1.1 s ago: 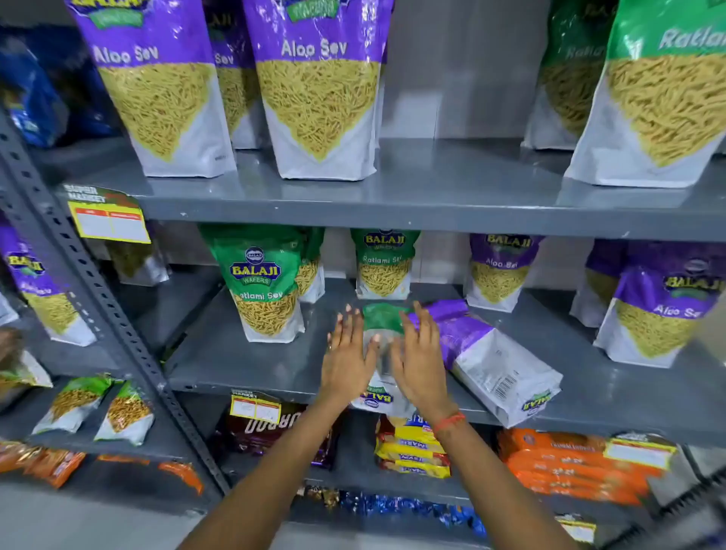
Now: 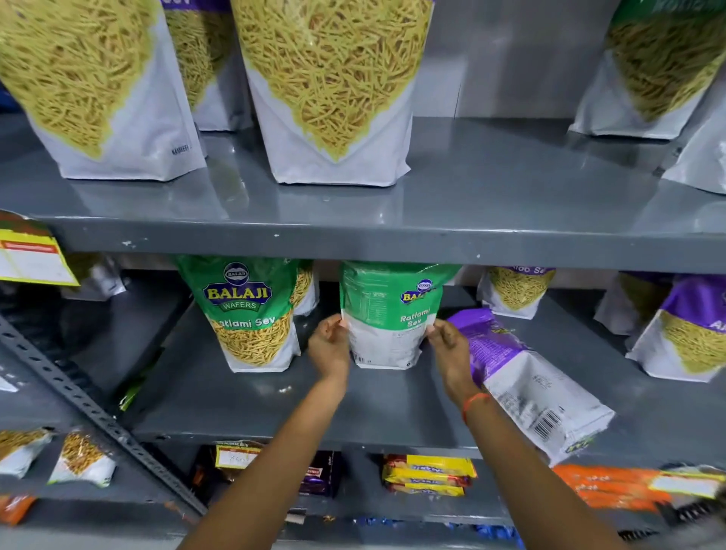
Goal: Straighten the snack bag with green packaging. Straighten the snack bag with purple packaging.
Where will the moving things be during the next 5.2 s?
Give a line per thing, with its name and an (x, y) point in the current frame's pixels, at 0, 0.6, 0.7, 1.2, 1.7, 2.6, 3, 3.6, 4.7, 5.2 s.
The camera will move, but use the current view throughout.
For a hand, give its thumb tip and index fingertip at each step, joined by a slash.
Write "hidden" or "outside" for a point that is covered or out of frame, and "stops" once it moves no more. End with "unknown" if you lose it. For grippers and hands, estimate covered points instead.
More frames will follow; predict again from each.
purple Balaji Aloo Sev bag: (529, 383) (529, 383) (529, 383) (529, 383) (520, 383) (552, 322) (558, 322) (542, 320) (553, 312) (553, 312)
purple Balaji Aloo Sev bag: (689, 327) (689, 327) (689, 327) (689, 327) (689, 327) (689, 327) (689, 327) (689, 327) (689, 322) outside
left hand: (343, 329)/(338, 319) (383, 352)/(365, 334) (375, 350)/(367, 335) (348, 327)/(346, 316) (486, 386)/(468, 381) (507, 333)/(513, 332) (594, 374)/(541, 344) (535, 349)/(528, 323) (682, 379)/(648, 353) outside/(710, 425)
right hand: (429, 333)/(422, 328) (409, 368)/(403, 354) (416, 353)/(430, 324) (405, 358)/(423, 335) (499, 359)/(505, 337) (601, 341)/(598, 336) (582, 384)/(580, 367) (556, 364)/(582, 330) outside outside

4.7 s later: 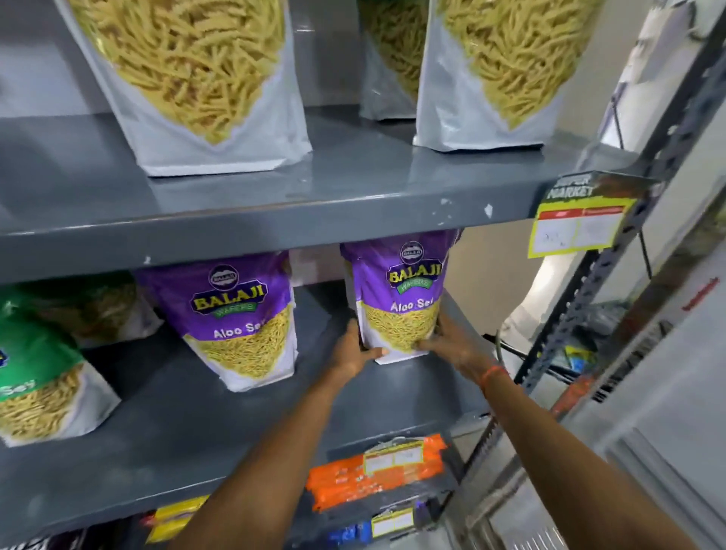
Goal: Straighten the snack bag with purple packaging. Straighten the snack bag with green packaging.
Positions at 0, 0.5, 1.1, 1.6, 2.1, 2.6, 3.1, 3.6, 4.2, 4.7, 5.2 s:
green Balaji Ratlami Sev bag: (34, 374) (34, 374) (34, 374) (34, 374) (34, 374) (34, 374) (34, 374) (47, 401) (1, 420) outside outside
purple Balaji Aloo Sev bag: (233, 318) (233, 318) (233, 318) (259, 340) (274, 360) (272, 362) (304, 374) stops
purple Balaji Aloo Sev bag: (403, 295) (437, 332) (455, 351) (455, 351) (455, 351) (455, 351) (455, 351) (455, 351) (455, 351) (455, 351) hidden
left hand: (386, 354)/(366, 333) (418, 411)/(388, 397) (231, 363)/(173, 338) (237, 405)/(228, 374) (243, 454)/(230, 415) (229, 459)/(193, 392) outside (2, 506)/(7, 460) outside outside outside
right hand: (416, 350)/(420, 305) (447, 407)/(450, 364) (292, 344)/(315, 302) (286, 386)/(287, 365) (296, 428)/(297, 402) (283, 422)/(308, 393) (49, 422)/(113, 361) (41, 475)/(64, 433) (75, 433)/(77, 433) outside outside

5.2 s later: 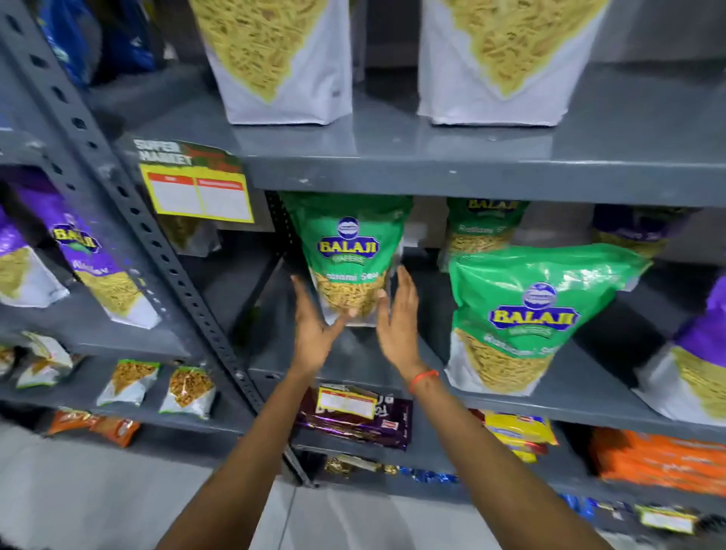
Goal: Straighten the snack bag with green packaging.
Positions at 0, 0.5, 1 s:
green Balaji Ratlami Sev bag: (348, 259) (345, 289) (338, 298)
left hand: (349, 310)/(297, 277) (328, 356)/(319, 332) (290, 315)/(294, 309)
right hand: (380, 292)/(395, 270) (362, 336)/(369, 315) (384, 318)/(380, 312)

